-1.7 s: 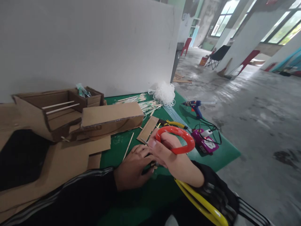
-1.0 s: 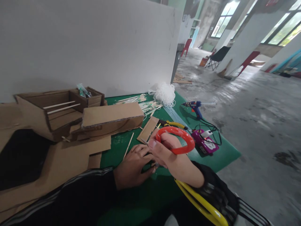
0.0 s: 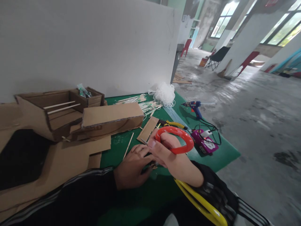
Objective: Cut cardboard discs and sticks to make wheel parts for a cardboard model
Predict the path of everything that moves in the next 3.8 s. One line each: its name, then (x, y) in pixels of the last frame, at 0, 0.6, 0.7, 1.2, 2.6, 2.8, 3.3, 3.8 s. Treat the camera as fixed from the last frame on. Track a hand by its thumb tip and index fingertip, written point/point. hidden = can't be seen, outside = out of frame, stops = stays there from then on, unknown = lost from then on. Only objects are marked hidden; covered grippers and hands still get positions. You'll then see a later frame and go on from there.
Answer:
right hand: (148, 139)/(153, 149) (149, 138)/(154, 147) (148, 139)/(153, 148) (150, 140)/(154, 149) (149, 140)/(155, 149) (150, 139)/(155, 149) (149, 139)/(154, 148) (139, 148)/(151, 155)

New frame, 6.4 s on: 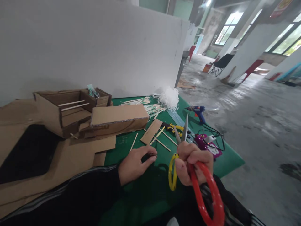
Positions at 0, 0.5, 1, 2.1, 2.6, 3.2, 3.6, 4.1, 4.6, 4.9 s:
scissors with red and yellow handles: (187, 162) (179, 179) (177, 193) (169, 181) (163, 168) stops
small cardboard disc: (156, 156) (155, 152) (155, 153) (134, 140) (135, 141) (135, 140) (132, 135) (134, 137) (135, 139) (136, 140)
short wooden stick with cardboard disc: hidden hidden hidden (137, 164) (137, 164) (135, 156) (137, 148) (139, 140) stops
left hand: (155, 157)/(157, 157) (155, 153)/(156, 150) (154, 154)/(157, 153) (134, 139)/(137, 140) (134, 143)/(135, 139) (134, 141)/(136, 140) (132, 137)/(132, 130) (134, 140)/(137, 135) (135, 140)/(138, 137) (136, 141)/(138, 138)
right hand: (175, 159)/(189, 162) (165, 171)/(174, 179) (169, 220)/(169, 221) (145, 192)/(151, 188) (137, 166)/(146, 161) (137, 160)/(141, 159) (138, 149)/(137, 151) (138, 141)/(140, 147) (140, 142)/(138, 148) (140, 142)/(141, 150)

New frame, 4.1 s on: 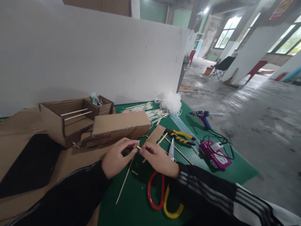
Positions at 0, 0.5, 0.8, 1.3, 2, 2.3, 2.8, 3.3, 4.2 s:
small cardboard disc: (136, 146) (137, 148) (138, 149) (140, 150) (138, 150) (138, 149) (137, 147) (137, 146) (142, 152)
short wooden stick with cardboard disc: (142, 149) (142, 151) (142, 151) (143, 151) (142, 152) (142, 151) (142, 151) (138, 163) (139, 174)
left hand: (137, 149)/(140, 143) (137, 150)/(140, 145) (138, 150)/(141, 146) (139, 152)/(142, 146) (140, 152)/(140, 148) (140, 151)/(139, 147) (139, 147)/(138, 144) (137, 146)/(134, 146) (141, 154)/(142, 150)
right hand: (140, 150)/(143, 157) (142, 151)/(140, 158) (143, 151)/(143, 160) (144, 151)/(146, 161) (143, 153)/(146, 161) (143, 152)/(147, 160) (143, 152)/(145, 159) (137, 165)/(140, 168) (159, 189)/(157, 190)

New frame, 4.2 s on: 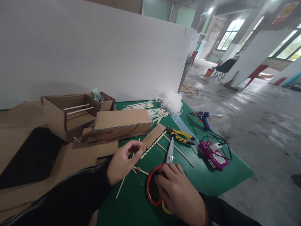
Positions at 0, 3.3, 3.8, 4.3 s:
scissors with red and yellow handles: (166, 173) (180, 166) (176, 170) (175, 170)
small cardboard disc: (143, 149) (159, 173) stops
left hand: (143, 151)/(143, 148) (153, 176)/(154, 174) (155, 178)/(158, 175) (158, 176)/(159, 174)
right hand: (159, 185)/(156, 186) (185, 135)/(180, 136) (184, 148)/(174, 150) (188, 164)/(169, 140)

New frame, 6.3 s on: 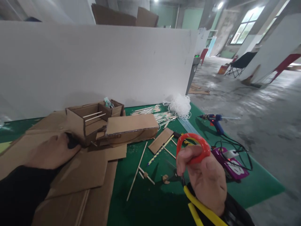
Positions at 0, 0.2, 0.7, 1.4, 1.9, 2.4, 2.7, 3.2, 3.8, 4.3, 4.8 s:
scissors with red and yellow handles: (185, 180) (186, 179) (186, 178) (187, 180) (183, 177) (189, 178) (188, 179) (188, 179) (193, 178) (194, 179) (197, 185)
small cardboard disc: (166, 179) (166, 179) (166, 179) (166, 179) (162, 176) (164, 180) (164, 180) (165, 180) (167, 180) (168, 180) (169, 186)
black smartphone: (71, 141) (74, 139) (72, 142) (53, 161) stops
left hand: (82, 139)/(70, 141) (83, 142)/(70, 139) (83, 143)/(71, 144) (159, 185)/(159, 177) (167, 183)/(165, 178) (164, 182)/(167, 177) (167, 184)/(164, 178) (168, 185)/(165, 178) (168, 185)/(165, 178) (168, 184)/(168, 179) (165, 183)/(168, 180)
right hand: (205, 156)/(185, 155) (207, 155)/(184, 154) (209, 156)/(186, 155) (210, 153)/(199, 181) (208, 145)/(200, 175) (220, 140)/(205, 170) (217, 144)/(204, 173) (216, 143)/(204, 173) (220, 142)/(206, 170) (221, 141)/(207, 170) (224, 146)/(209, 173)

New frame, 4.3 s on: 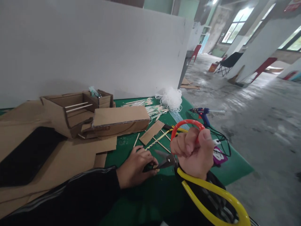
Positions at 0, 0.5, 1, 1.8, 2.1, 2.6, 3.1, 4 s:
scissors with red and yellow handles: (180, 163) (182, 169) (182, 174) (184, 172) (184, 173) (184, 173) (183, 172) (175, 168)
small cardboard disc: (156, 168) (156, 170) (155, 171) (155, 171) (155, 170) (156, 170) (156, 170) (152, 161)
left hand: (156, 173)/(157, 168) (154, 172)/(157, 169) (155, 173)/(158, 169) (157, 173)/(156, 169) (155, 174)/(158, 168) (157, 176)/(157, 168) (157, 175)/(156, 168) (154, 164)/(157, 158)
right hand: (206, 127)/(192, 155) (208, 131)/(193, 157) (209, 133)/(194, 160) (212, 132)/(196, 159) (211, 132)/(196, 159) (213, 132)/(197, 160) (213, 133)/(197, 160) (213, 137)/(199, 166)

